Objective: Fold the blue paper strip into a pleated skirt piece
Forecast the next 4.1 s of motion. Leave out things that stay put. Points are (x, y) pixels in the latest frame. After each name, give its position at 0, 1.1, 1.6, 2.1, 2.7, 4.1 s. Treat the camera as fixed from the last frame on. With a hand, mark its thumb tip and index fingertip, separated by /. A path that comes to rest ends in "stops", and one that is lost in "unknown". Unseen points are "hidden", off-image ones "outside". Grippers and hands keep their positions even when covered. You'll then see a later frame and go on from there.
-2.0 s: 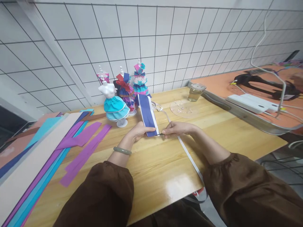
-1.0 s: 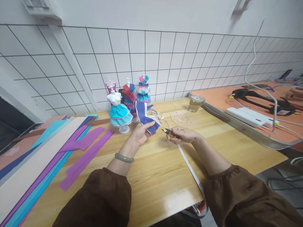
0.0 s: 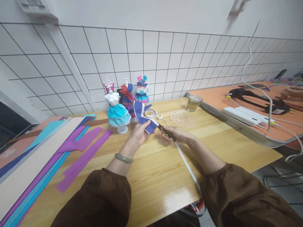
blue paper strip with white edges: (143, 118) (141, 120) (143, 120) (136, 118) (141, 119) (141, 118)
small black thread snips: (166, 132) (164, 123) (163, 124) (160, 130) (163, 135) (161, 132)
left hand: (152, 122)/(152, 121) (151, 124)/(150, 123) (156, 128)/(154, 126) (150, 123)/(147, 121) (153, 125)/(150, 121) (153, 126)/(151, 122)

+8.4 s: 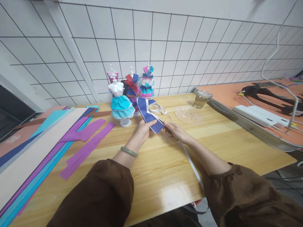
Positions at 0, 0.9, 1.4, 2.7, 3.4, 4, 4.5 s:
small black thread snips: (165, 125) (164, 124) (164, 124) (171, 119) (170, 119) (172, 118) (183, 115)
left hand: (157, 121)/(155, 117) (160, 122)/(158, 118) (160, 123)/(158, 118) (162, 127)/(160, 121) (157, 123)/(161, 124) (154, 122)/(156, 121) (156, 122)/(156, 120)
right hand: (165, 122)/(166, 131) (165, 122)/(170, 133) (165, 122)/(171, 132) (164, 126)/(166, 123) (164, 126)/(165, 123) (165, 126)/(167, 122) (178, 121)/(179, 119)

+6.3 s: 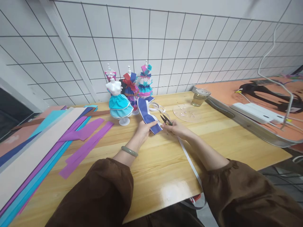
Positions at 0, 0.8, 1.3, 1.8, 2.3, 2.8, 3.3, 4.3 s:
small black thread snips: (174, 115) (167, 121) (167, 121) (165, 117) (165, 131) (166, 131) (164, 127) (162, 124)
left hand: (158, 121)/(155, 118) (160, 124)/(156, 119) (160, 124)/(157, 119) (157, 122)/(154, 117) (153, 119)/(149, 116) (158, 122)/(155, 118) stops

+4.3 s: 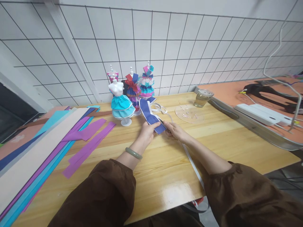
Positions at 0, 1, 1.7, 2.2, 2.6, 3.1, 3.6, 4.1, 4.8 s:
left hand: (162, 122)/(158, 119) (158, 119)/(155, 117) (157, 120)/(154, 117) (161, 122)/(157, 118) (161, 122)/(158, 118) (161, 122)/(158, 119) (161, 122)/(157, 119) (162, 123)/(157, 119) (156, 120)/(154, 118)

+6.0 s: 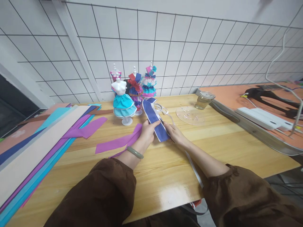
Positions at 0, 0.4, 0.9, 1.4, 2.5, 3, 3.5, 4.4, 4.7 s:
blue paper strip with white edges: (153, 118) (154, 118) (154, 119) (154, 118) (156, 119) (158, 121) (158, 122) stops
left hand: (161, 121)/(157, 118) (161, 121)/(158, 119) (161, 122)/(158, 119) (161, 122)/(158, 119) (159, 115)/(158, 114) (161, 116)/(160, 113) (161, 117)/(159, 114) stops

